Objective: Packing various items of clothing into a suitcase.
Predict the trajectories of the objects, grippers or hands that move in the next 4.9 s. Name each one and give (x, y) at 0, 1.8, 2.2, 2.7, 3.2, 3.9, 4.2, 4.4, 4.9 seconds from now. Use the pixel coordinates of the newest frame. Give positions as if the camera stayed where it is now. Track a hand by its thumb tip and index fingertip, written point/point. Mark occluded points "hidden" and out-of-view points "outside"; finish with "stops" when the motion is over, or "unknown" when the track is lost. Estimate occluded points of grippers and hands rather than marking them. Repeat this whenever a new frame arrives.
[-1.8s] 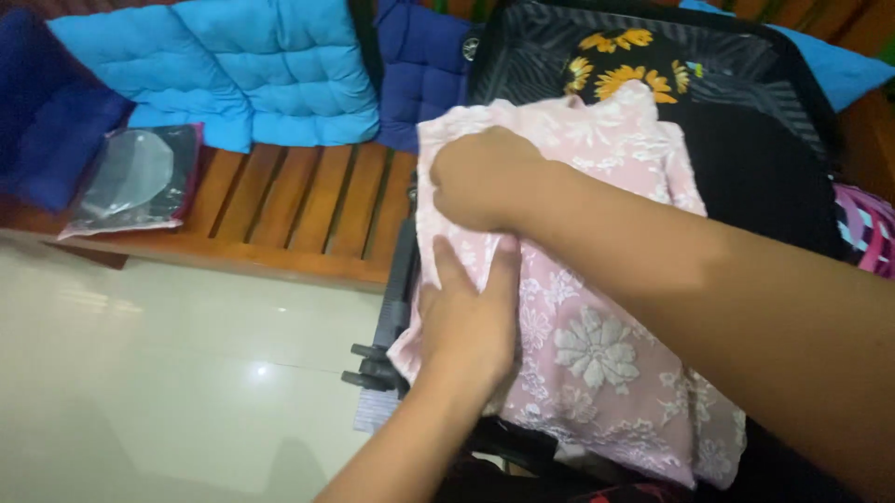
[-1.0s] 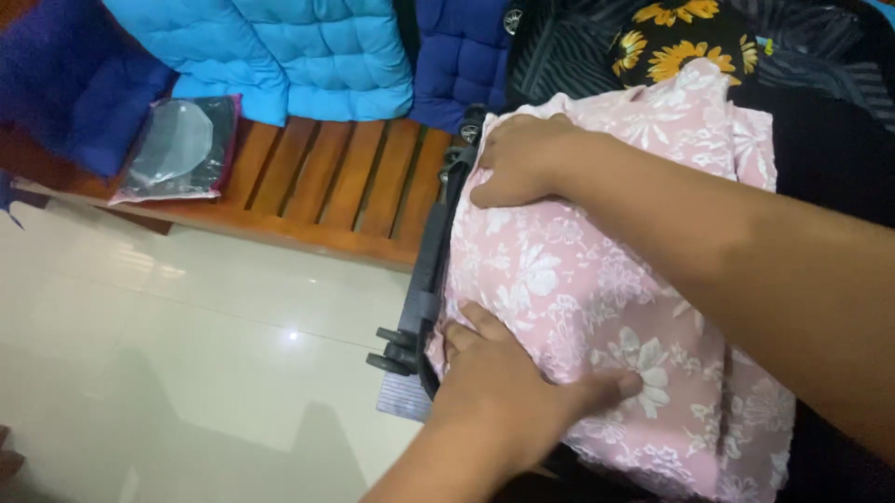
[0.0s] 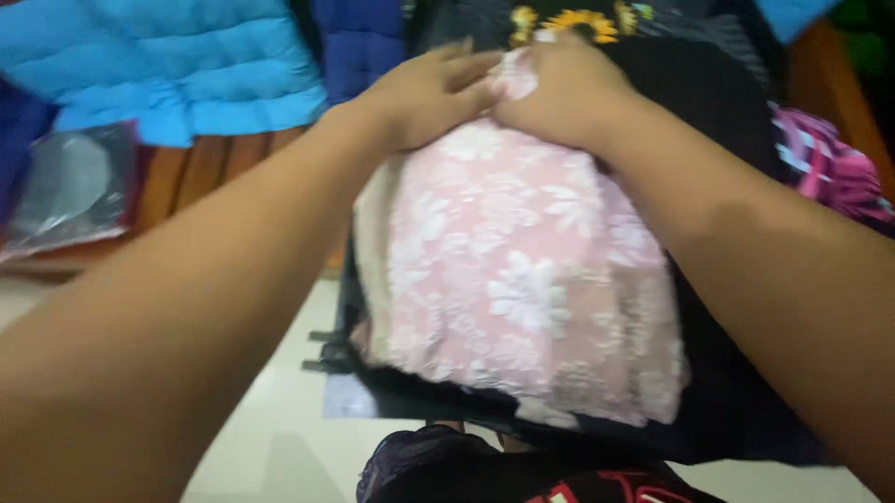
pink floral lace garment: (515, 251) (459, 251) (447, 221) (410, 205) (413, 217) (413, 235) (422, 217) (431, 223) (437, 229)
left hand: (492, 85)/(488, 50) (578, 296)/(612, 258) (567, 262)/(587, 213) (549, 229)/(526, 202) (581, 124)/(579, 107) (491, 110)/(560, 67) (515, 435)/(585, 307) (544, 380)/(600, 298) (572, 394)/(583, 315)
right hand: (496, 111)/(534, 56) (617, 323)/(621, 326) (566, 329)/(626, 317) (525, 305)/(556, 242) (524, 340)/(543, 228) (564, 334)/(592, 221) (549, 127)/(523, 94) (459, 86)/(470, 44) (461, 131)/(506, 131)

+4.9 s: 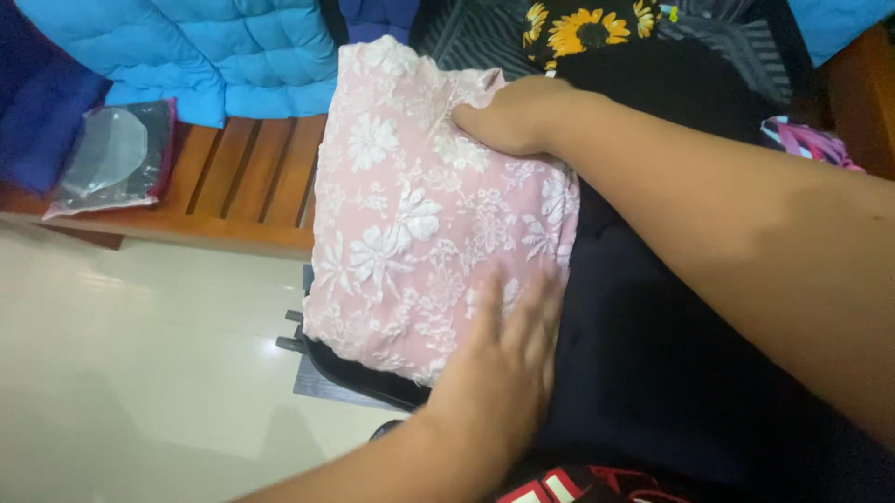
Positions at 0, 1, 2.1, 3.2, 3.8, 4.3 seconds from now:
pink floral lace garment: (436, 217) (444, 228) (453, 287) stops
sunflower print garment: (590, 28) (590, 28) (594, 35) outside outside (836, 287)
left hand: (540, 389)/(560, 310) (434, 69)/(418, 34) (530, 35)/(509, 68) outside (648, 53)/(649, 56) (611, 155)/(618, 202)
right hand: (453, 116)/(506, 119) (451, 93)/(471, 49) (664, 25)/(637, 28) (797, 30)/(689, 26) outside/(856, 98) (873, 240)/(815, 247)

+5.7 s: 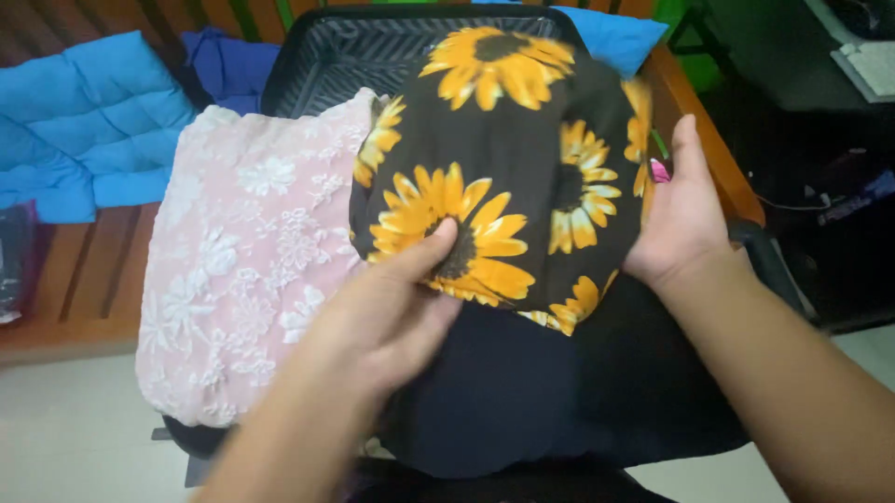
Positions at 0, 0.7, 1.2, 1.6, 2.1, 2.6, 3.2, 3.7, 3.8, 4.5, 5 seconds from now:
sunflower print garment: (503, 179) (461, 183) (445, 195) (450, 219) (458, 231) (481, 233) (505, 251) (484, 238) (489, 237) (623, 216) (673, 190)
left hand: (428, 211)/(452, 199) (372, 127)/(411, 158) (363, 195)/(409, 202) (374, 206)/(402, 198) (392, 172)/(456, 200) (421, 154)/(333, 66) (578, 327)/(539, 194) (376, 173)/(345, 150) (401, 171)/(367, 164) (568, 157)/(578, 164) (598, 92)/(625, 110)
right hand: (691, 110)/(580, 110) (578, 137)/(520, 132) (555, 115)/(477, 146) (564, 138)/(583, 120) (523, 108)/(484, 135) (611, 112)/(614, 141) (588, 145)/(546, 166) (568, 116)/(559, 116) (556, 117)/(523, 147) (688, 122)/(653, 148) (850, 144)/(804, 161)

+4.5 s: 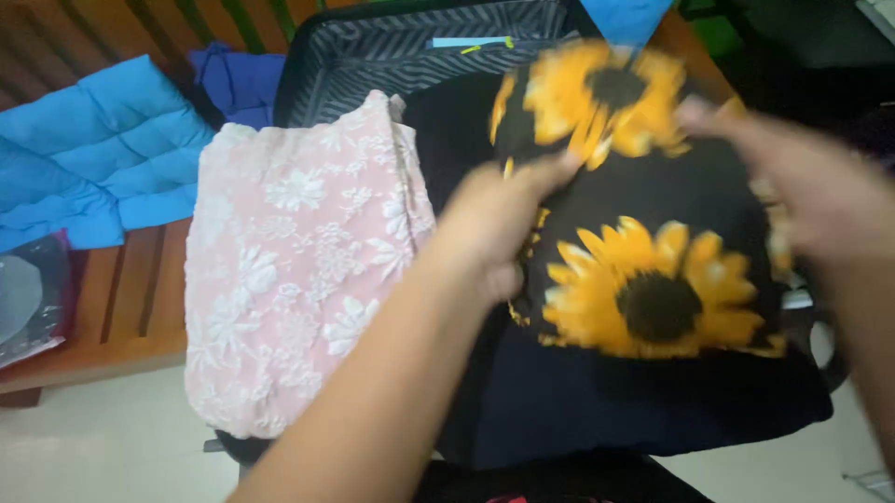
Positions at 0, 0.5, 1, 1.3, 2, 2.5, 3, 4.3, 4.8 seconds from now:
sunflower print garment: (636, 203) (687, 172) (762, 149) (789, 140) (632, 130) (656, 132) (657, 169) (604, 178) (617, 167)
left hand: (576, 148)/(587, 154) (603, 80)/(632, 96) (445, 75)/(458, 98) (487, 97)/(454, 85) (554, 148)/(543, 150) (674, 298)/(617, 261) (727, 36)/(642, 23) (656, 137)/(609, 93) (669, 156)/(620, 80)
right hand: (699, 102)/(664, 131) (874, 110)/(825, 131) unknown

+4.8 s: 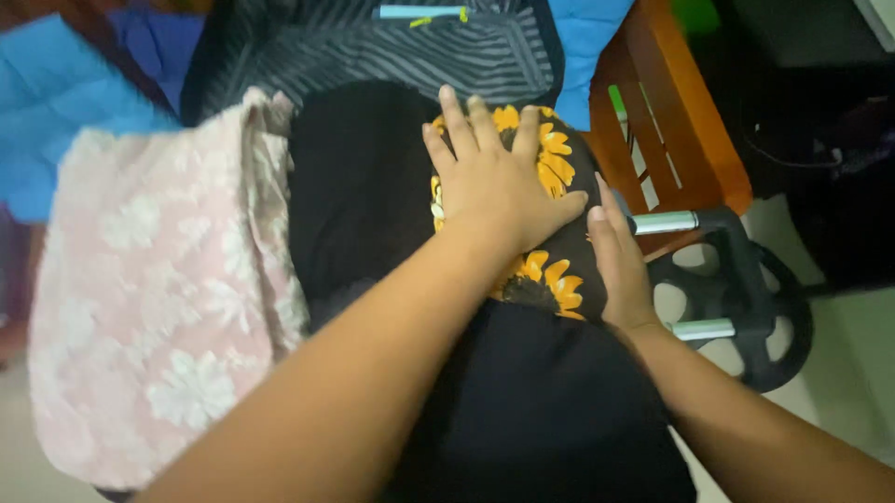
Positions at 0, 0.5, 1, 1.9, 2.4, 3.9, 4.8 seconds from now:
sunflower print garment: (524, 210) (546, 231) (539, 235) (502, 210) (516, 212) (535, 226) (535, 226)
left hand: (576, 204)/(528, 109) (576, 221)/(467, 131) (571, 255)/(466, 206) (493, 295)/(502, 308) (568, 87)/(499, 67) (176, 197)/(125, 147) (402, 420)/(338, 353)
right hand: (601, 213)/(589, 179) (483, 121)/(466, 112) (459, 197)/(452, 153) (510, 189)/(529, 119) (525, 233)/(575, 157) (509, 121)/(556, 43) (485, 424)/(505, 334)

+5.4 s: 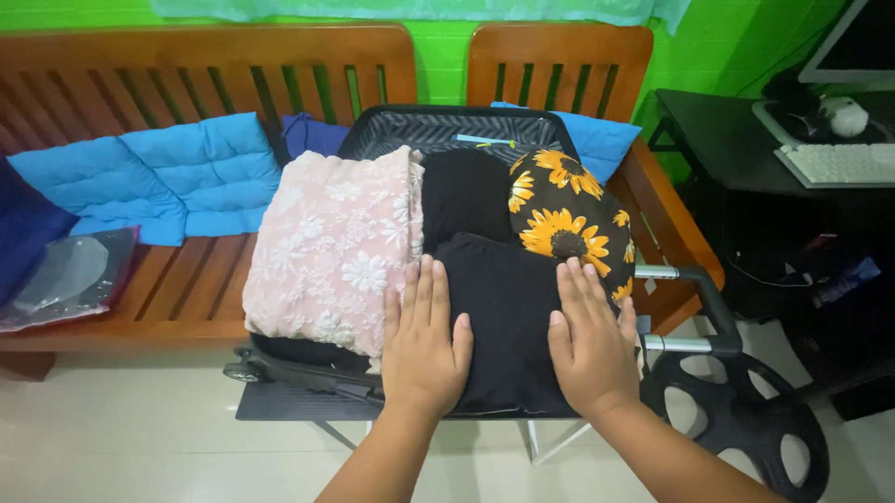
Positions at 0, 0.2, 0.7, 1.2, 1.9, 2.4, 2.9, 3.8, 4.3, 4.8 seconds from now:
sunflower print garment: (569, 217) (569, 217) (569, 217) (569, 217) (569, 217) (569, 217) (569, 217) (569, 217) (555, 170) (556, 219)
folded navy garment: (506, 319) (506, 319) (506, 319) (494, 295) (505, 295) (507, 290) (513, 304) (521, 293) stops
left hand: (463, 318)/(434, 265) (451, 314)/(430, 264) (393, 309)/(385, 255) (440, 384)/(437, 362) (461, 389)/(462, 384) (480, 392)/(492, 387) (530, 305)/(505, 254) (514, 277)/(476, 236) (596, 237)/(598, 220) (619, 196)/(623, 203)
right hand: (557, 316)/(564, 266) (558, 311)/(567, 266) (475, 328)/(492, 265) (568, 388)/(572, 354) (549, 395)/(543, 360) (535, 410)/(530, 378) (555, 273)/(574, 239) (619, 288)/(629, 267) (582, 275)/(576, 245) (605, 233)/(608, 235)

